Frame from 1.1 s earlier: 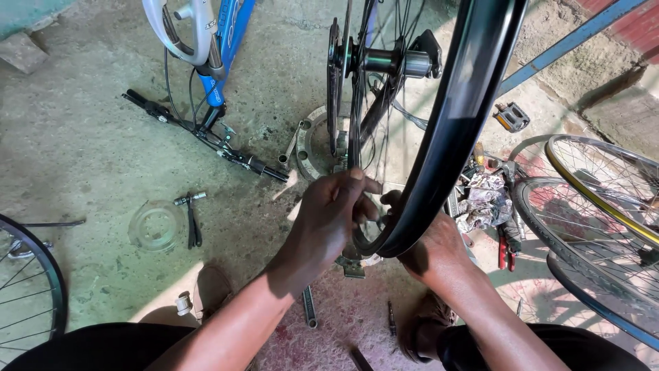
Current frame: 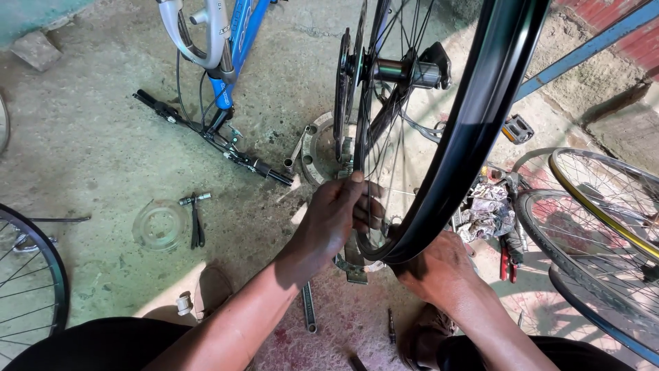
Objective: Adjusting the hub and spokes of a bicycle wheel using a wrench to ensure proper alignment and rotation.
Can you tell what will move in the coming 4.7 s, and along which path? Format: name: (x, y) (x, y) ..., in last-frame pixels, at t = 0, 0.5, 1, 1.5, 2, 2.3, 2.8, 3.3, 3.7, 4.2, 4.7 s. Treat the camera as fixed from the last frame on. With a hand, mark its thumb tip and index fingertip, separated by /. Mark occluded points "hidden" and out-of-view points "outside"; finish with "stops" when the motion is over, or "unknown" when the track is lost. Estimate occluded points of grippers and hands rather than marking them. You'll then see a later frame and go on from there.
left hand: (359, 173)/(382, 197) (327, 150)/(354, 172) (350, 187)/(354, 195) (347, 184)/(353, 195) (356, 184)/(354, 185) (359, 183)/(367, 193) (354, 179)/(360, 185) (343, 153)/(370, 177) (358, 179)/(355, 180) (373, 176)/(362, 171) (381, 179)/(384, 193)
right hand: (399, 256)/(404, 257) (387, 260)/(395, 242) (422, 246)/(429, 245) (440, 234)/(436, 252) (435, 235)/(430, 252) (437, 239)/(427, 253) (401, 263)/(416, 238) (400, 265)/(416, 241) (415, 259)/(425, 249) (398, 254)/(411, 246) (401, 263)/(412, 241)

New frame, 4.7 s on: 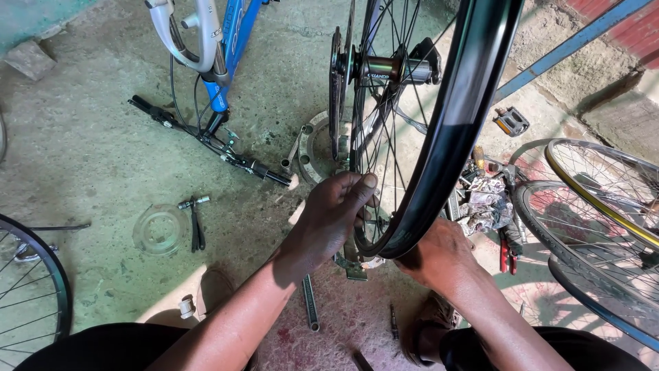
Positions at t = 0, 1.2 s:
left hand: (372, 175)/(377, 189) (289, 227)/(299, 228)
right hand: (397, 258)/(408, 236) (394, 251)/(403, 252)

